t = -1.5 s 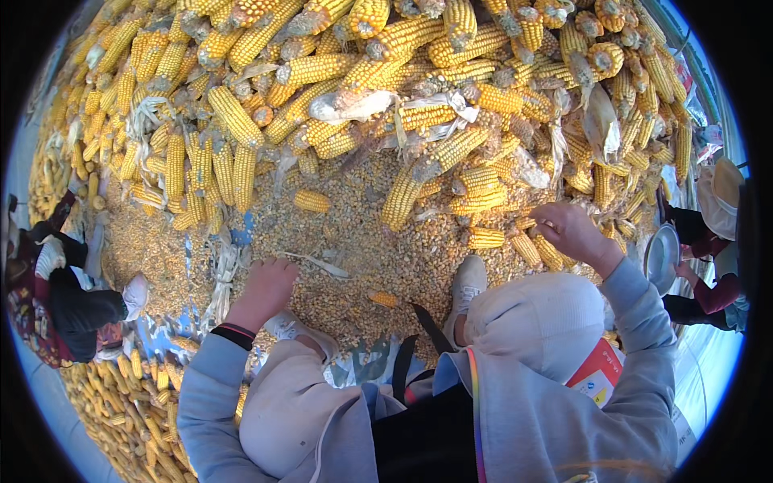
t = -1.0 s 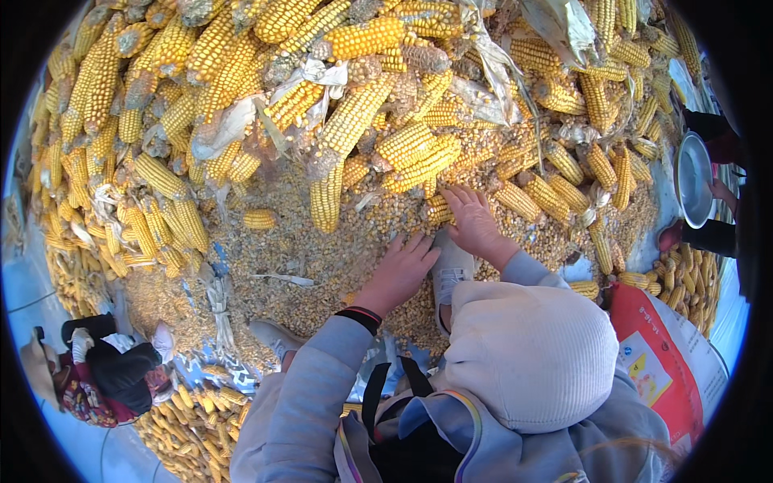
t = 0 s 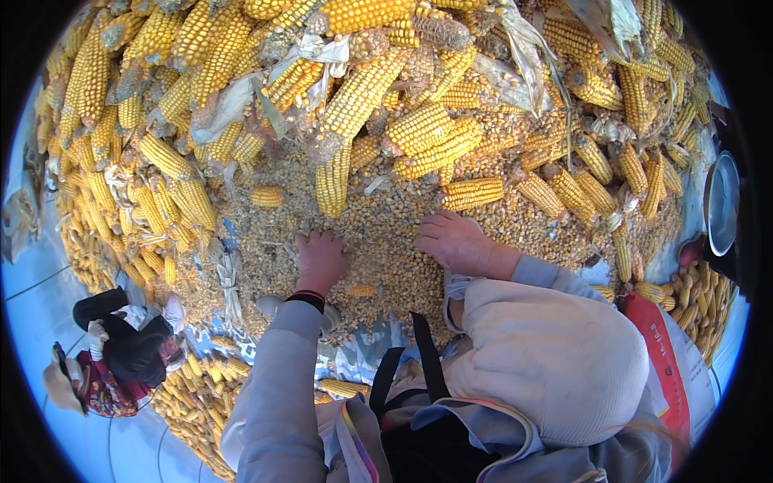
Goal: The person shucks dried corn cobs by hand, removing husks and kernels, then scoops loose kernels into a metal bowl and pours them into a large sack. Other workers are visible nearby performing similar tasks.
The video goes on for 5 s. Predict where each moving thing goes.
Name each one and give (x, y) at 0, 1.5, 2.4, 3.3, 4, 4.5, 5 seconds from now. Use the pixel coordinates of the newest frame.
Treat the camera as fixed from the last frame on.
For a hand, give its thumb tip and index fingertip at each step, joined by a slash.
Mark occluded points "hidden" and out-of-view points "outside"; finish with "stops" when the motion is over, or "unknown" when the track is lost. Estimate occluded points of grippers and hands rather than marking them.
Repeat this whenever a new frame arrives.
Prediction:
small broken corn cob piece: (267, 196) (267, 196) (267, 196) (267, 196) (267, 196) (254, 193) (240, 213)
left hand: (340, 260)/(334, 248) (359, 264)/(367, 250) (355, 254)/(359, 247) (374, 243)/(381, 231) (306, 258)/(312, 245) (293, 230)/(295, 221) (346, 225)/(351, 209)
right hand: (435, 249)/(426, 243) (436, 202)/(441, 204) (435, 206)/(445, 201) (439, 201)/(444, 205) (434, 208)/(441, 211) stops

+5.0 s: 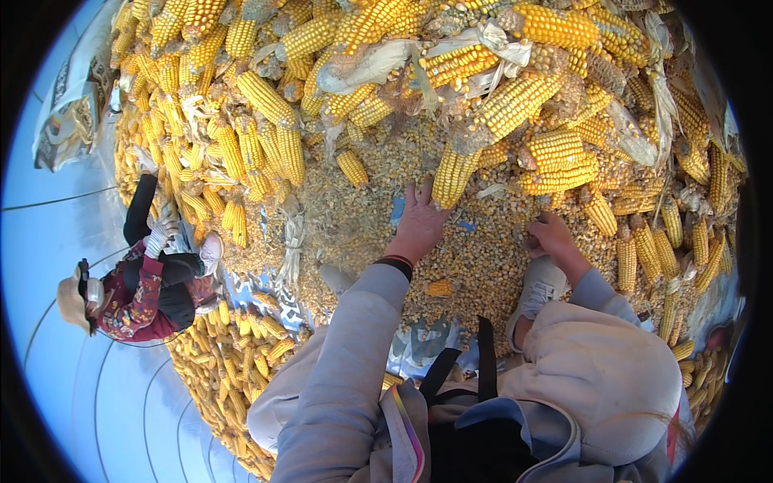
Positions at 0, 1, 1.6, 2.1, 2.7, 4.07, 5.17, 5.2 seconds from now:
long yellow corn cob: (559, 179) (559, 179) (559, 179) (541, 169) hidden hidden hidden hidden
left hand: (438, 218)/(447, 203) (287, 277)/(288, 265) (304, 400)/(304, 389) (272, 298)/(260, 271) (341, 235)/(342, 201) (344, 245)/(350, 223) (373, 245)/(381, 223) (373, 248)/(381, 226)
right hand: (529, 225)/(530, 226) (531, 217)/(530, 199) (578, 188)/(593, 139) (543, 179)/(556, 116) (572, 256)/(608, 211) (609, 262)/(637, 223) (641, 277)/(652, 259) (650, 262)/(660, 247)

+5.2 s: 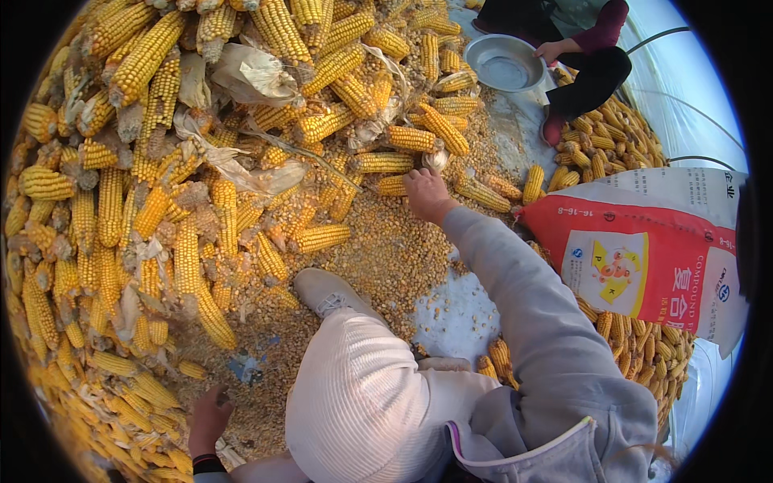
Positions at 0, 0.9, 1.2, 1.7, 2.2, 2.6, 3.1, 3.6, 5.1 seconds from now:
yellow corn cob: (384, 162) (384, 162) (384, 162) (384, 162) (374, 163) (380, 214) hidden hidden hidden
corn ear with tan husk: (436, 158) (436, 158) (436, 158) (436, 158) (436, 158) (436, 158) (436, 158) (437, 164) (132, 416)
left hand: (232, 406)/(225, 389) (229, 405)/(220, 384) (231, 411)/(222, 391) (227, 396)/(219, 375) (232, 417)/(225, 404) (227, 406)/(219, 387) (228, 402)/(219, 382) (231, 411)/(224, 397) (108, 405)/(107, 371)
right hand: (412, 200)/(408, 181) (429, 306)/(417, 291) (327, 248)/(320, 228) (502, 354)/(489, 340) (384, 178)/(382, 152) (381, 227)/(374, 211) (496, 340)/(497, 315) (424, 153)/(427, 162) (190, 417)/(137, 359)

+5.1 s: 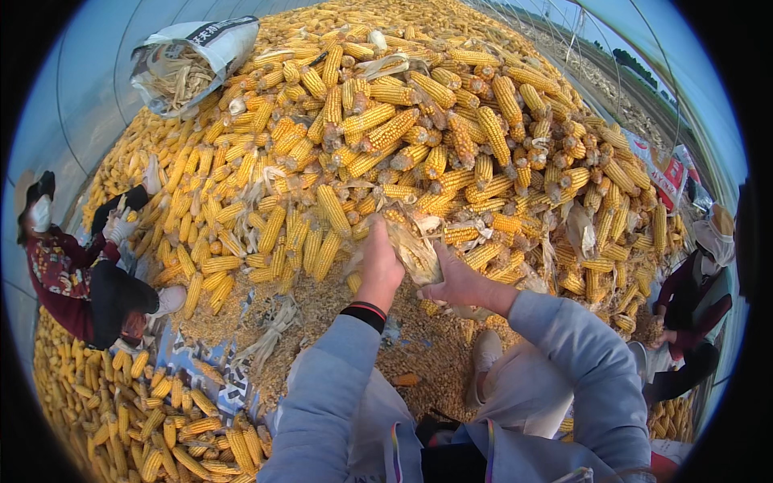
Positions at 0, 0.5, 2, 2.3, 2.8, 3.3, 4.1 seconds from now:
corn ear with tan husk: (411, 245) (416, 226) (415, 213) (457, 198) (420, 245) (454, 268) hidden
left hand: (371, 215)/(395, 214) (373, 228)/(387, 223) (402, 223)/(407, 223) (462, 261)/(450, 229) (412, 222)/(415, 222) (444, 293)/(435, 260) (236, 318)/(236, 289)
right hand: (422, 296)/(433, 243) (411, 247)/(423, 234) (433, 268)/(432, 257) (441, 231)/(449, 236) (440, 289)/(443, 263) (467, 325)/(461, 315) (489, 328)/(482, 322)

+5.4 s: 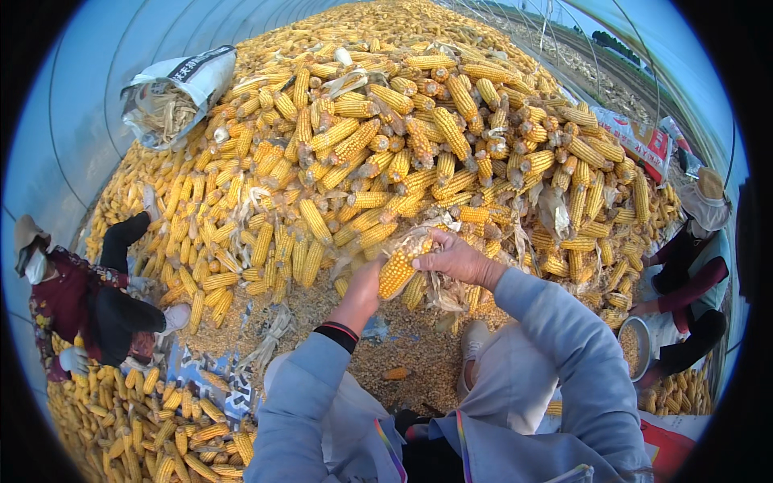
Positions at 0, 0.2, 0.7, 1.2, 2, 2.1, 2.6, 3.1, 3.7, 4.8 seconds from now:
corn ear with white husk: (401, 268) (408, 265) (412, 249) (373, 245) (413, 233) (412, 226) (424, 286) hidden hidden hidden
orange corn ear with loose husk: (427, 232) (427, 232) (427, 232) (427, 232) (427, 232) (427, 232) (427, 232) (427, 232) (427, 232) (401, 256)
left hand: (383, 254)/(396, 255) (393, 261)/(404, 260) (392, 241)/(402, 236) (369, 233)/(373, 230) (405, 231)/(392, 210) (404, 231)/(393, 211) (422, 263)/(411, 262) (216, 304)/(199, 282) (386, 260)/(387, 238) (362, 250)/(344, 233)
right hand: (414, 263)/(410, 235) (412, 275)/(402, 240) (420, 245)/(418, 242) (435, 281)/(431, 274) (409, 287)/(405, 274) (416, 286)/(414, 280) (445, 335)/(452, 327) (453, 352)/(449, 347) (464, 340)/(463, 339) (435, 289)/(435, 272)

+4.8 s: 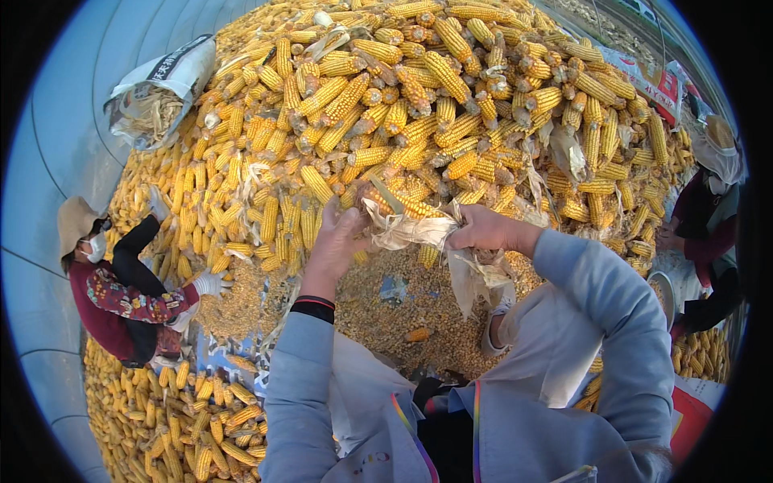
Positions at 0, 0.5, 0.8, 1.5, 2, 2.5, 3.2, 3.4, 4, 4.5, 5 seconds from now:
orange corn ear with loose husk: (408, 211) (413, 184) (436, 161) (435, 157) (376, 203) (366, 209) hidden hidden hidden hidden hidden
bunch of dry corn husks: (535, 184) (535, 184) (535, 184) (535, 184) (535, 184) (535, 184) (534, 184) (528, 168) (555, 169) (456, 213) (426, 226)
left hand: (363, 209)/(345, 194) (387, 193)/(380, 186) (336, 180)/(343, 181) (411, 196)/(413, 200) (358, 188)/(370, 184) (340, 180)/(364, 179) (222, 355)/(204, 346) (193, 410)/(180, 401) (382, 282)/(385, 254) (374, 230)/(380, 226) (408, 229)/(403, 207)
right hand: (446, 244)/(445, 225) (406, 211)/(408, 206) (411, 166)/(413, 179) (405, 188)/(402, 199) (427, 229)/(418, 192) (398, 259)/(387, 238) (535, 222)/(537, 207) (523, 176)/(532, 166) (548, 197)/(550, 188) (476, 241)/(464, 219) (411, 240)/(416, 225)

